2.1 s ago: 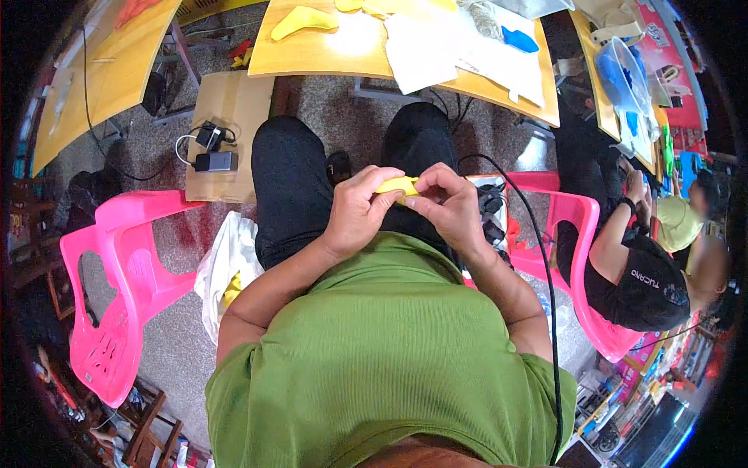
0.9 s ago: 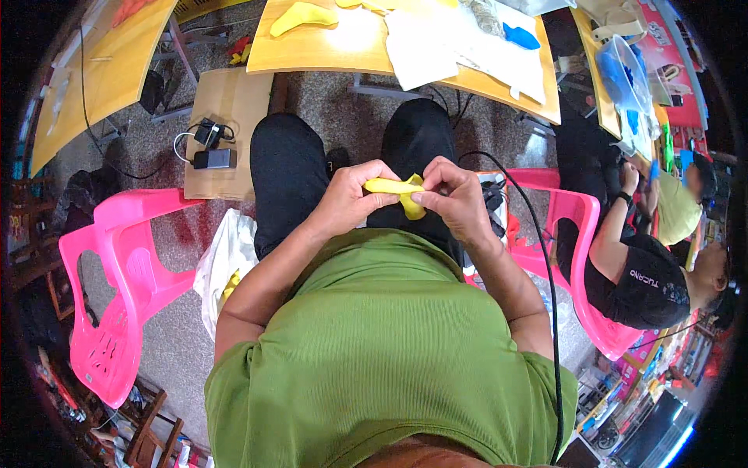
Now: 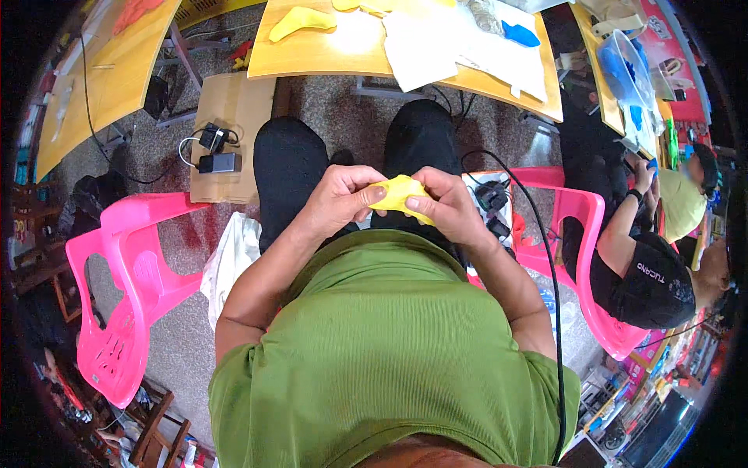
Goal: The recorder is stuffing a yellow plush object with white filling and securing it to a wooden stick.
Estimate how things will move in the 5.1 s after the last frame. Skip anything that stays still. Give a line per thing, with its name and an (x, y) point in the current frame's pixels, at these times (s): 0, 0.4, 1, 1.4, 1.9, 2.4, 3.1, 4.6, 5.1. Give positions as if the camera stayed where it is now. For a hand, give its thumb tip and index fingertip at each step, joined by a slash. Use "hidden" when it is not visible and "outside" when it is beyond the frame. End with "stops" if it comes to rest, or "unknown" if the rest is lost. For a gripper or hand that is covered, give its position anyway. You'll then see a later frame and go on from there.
yellow plush fabric piece: (400, 194) (399, 180) (388, 171) (396, 178) (400, 179) (401, 181) (400, 178) (446, 169) (400, 174)
left hand: (386, 189)/(393, 191) (393, 186)/(401, 177) (382, 208)/(404, 148) (389, 211)/(408, 143) (388, 179)/(398, 158) (394, 180)/(397, 181) (383, 173)/(387, 169) (391, 214)/(391, 151) (395, 192)/(398, 158)
right hand: (405, 204)/(408, 197) (410, 191)/(408, 177) (405, 192)/(405, 171) (413, 195)/(413, 193) (419, 207)/(418, 201) (416, 198)/(411, 186) (435, 169)/(418, 178) (453, 180)/(438, 168) (416, 183)/(408, 181)

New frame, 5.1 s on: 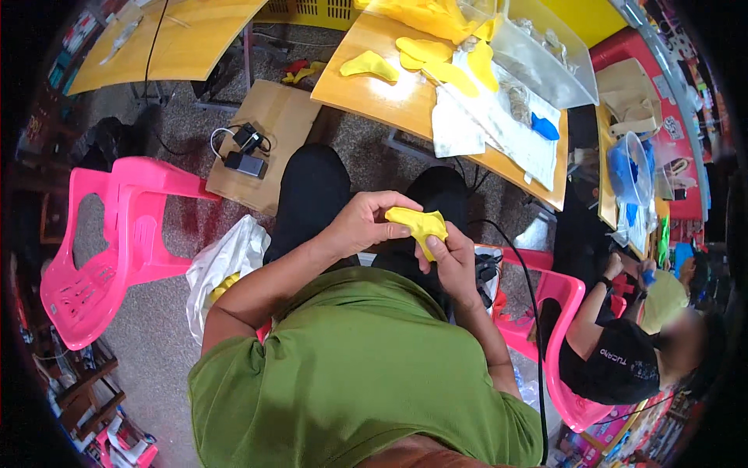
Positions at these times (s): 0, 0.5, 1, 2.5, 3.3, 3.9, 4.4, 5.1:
yellow plush fabric piece: (421, 225) (410, 234) (378, 81) (367, 71) stops
yellow plush fabric piece: (451, 77) (451, 77) (451, 77) (419, 122) (423, 193) (407, 202) (416, 204) (396, 200)
left hand: (411, 239)/(420, 212) (413, 240)/(422, 216) (374, 74)/(370, 70) (421, 126)/(419, 130) (404, 186)/(393, 184) (401, 207)/(394, 203) (404, 202)/(421, 186) (395, 206)/(396, 200)
right hand: (429, 236)/(421, 233) (411, 245)/(410, 234) (425, 221)/(422, 214) (445, 147)/(454, 149) (429, 205)/(430, 210) (418, 213)/(423, 217) (403, 229)/(411, 229) (409, 206)/(417, 211)

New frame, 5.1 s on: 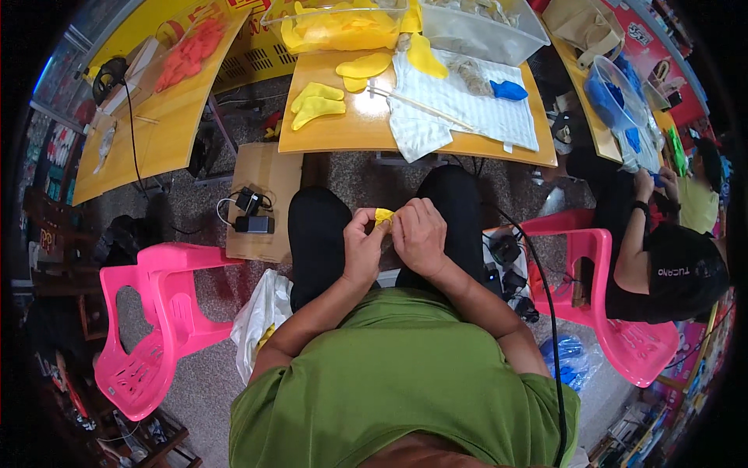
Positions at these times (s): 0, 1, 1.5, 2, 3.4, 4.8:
yellow plush fabric piece: (383, 216) (382, 230) (382, 219) (374, 214) (369, 223) (380, 237)
left hand: (386, 222)/(386, 216) (386, 240)/(391, 227) (366, 219)/(364, 212) (378, 219)/(372, 210) (367, 227)/(377, 206) (363, 227)/(379, 227)
right hand: (395, 218)/(404, 220) (397, 231)/(400, 224) (405, 221)/(405, 224) (386, 232)/(386, 236) (372, 250)/(381, 245) (384, 241)/(387, 229)

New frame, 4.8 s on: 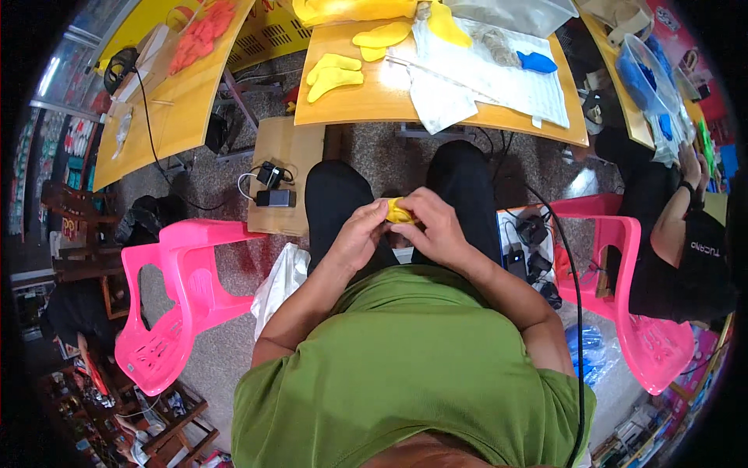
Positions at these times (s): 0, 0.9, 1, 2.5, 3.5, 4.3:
yellow plush fabric piece: (399, 212) (404, 208) (403, 209) (406, 230) (391, 202) (354, 176)
wooden stick: (441, 78) (441, 78) (441, 78) (441, 78) (441, 78) (429, 68)
left hand: (381, 201)/(398, 202) (393, 221)/(383, 200) (398, 221)/(387, 195) (402, 231)/(403, 221) (388, 205)/(394, 190) (347, 175)/(360, 155)
right hand: (402, 217)/(406, 204) (424, 213)/(428, 209) (424, 214)/(427, 210) (425, 208)/(423, 205) (413, 218)/(415, 224) (461, 78)/(462, 77)

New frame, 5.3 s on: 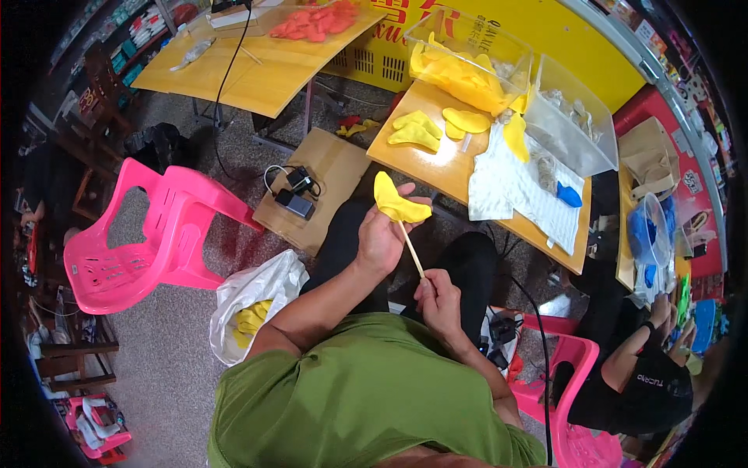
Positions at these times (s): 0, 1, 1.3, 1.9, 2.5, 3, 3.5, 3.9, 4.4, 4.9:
yellow plush fabric piece: (396, 202) (417, 224) (416, 221) (419, 230) (421, 224) (419, 235) (421, 230) (421, 229) (413, 227) (410, 238)
wooden stick: (413, 252) (423, 261) (420, 260) (420, 261) (426, 260) (418, 264) (419, 263) (423, 261) (418, 258) (415, 265)
left hand: (391, 200)/(411, 188) (417, 208)/(418, 212) (418, 204)/(418, 204) (421, 204)/(416, 207) (417, 209)/(422, 209) (417, 217)/(422, 225) (418, 217)/(428, 222) (414, 216)/(426, 218) (403, 213)/(417, 211) (394, 217)/(400, 217)

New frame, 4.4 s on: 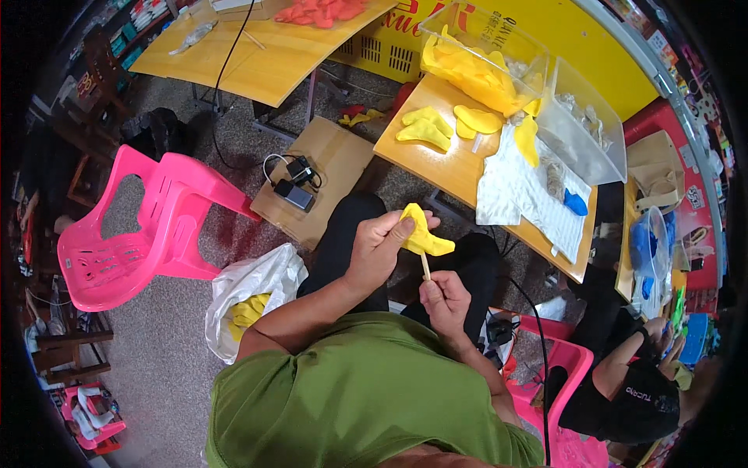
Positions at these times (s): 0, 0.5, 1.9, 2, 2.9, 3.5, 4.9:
yellow plush fabric piece: (422, 234) (418, 245) (423, 244) (426, 242) (429, 243) (430, 240) (439, 237)
left hand: (413, 220)/(426, 216) (403, 223)/(409, 222) (414, 235)/(411, 227) (415, 235)/(412, 228) (414, 235)/(416, 229) (408, 232)/(410, 230) (426, 266)/(430, 258)
right hand: (427, 283)/(428, 280) (422, 284)/(419, 281) (440, 276)/(442, 274) (440, 276)/(442, 273) (431, 280)/(433, 277) (422, 288)/(418, 288) (437, 281)/(426, 286)

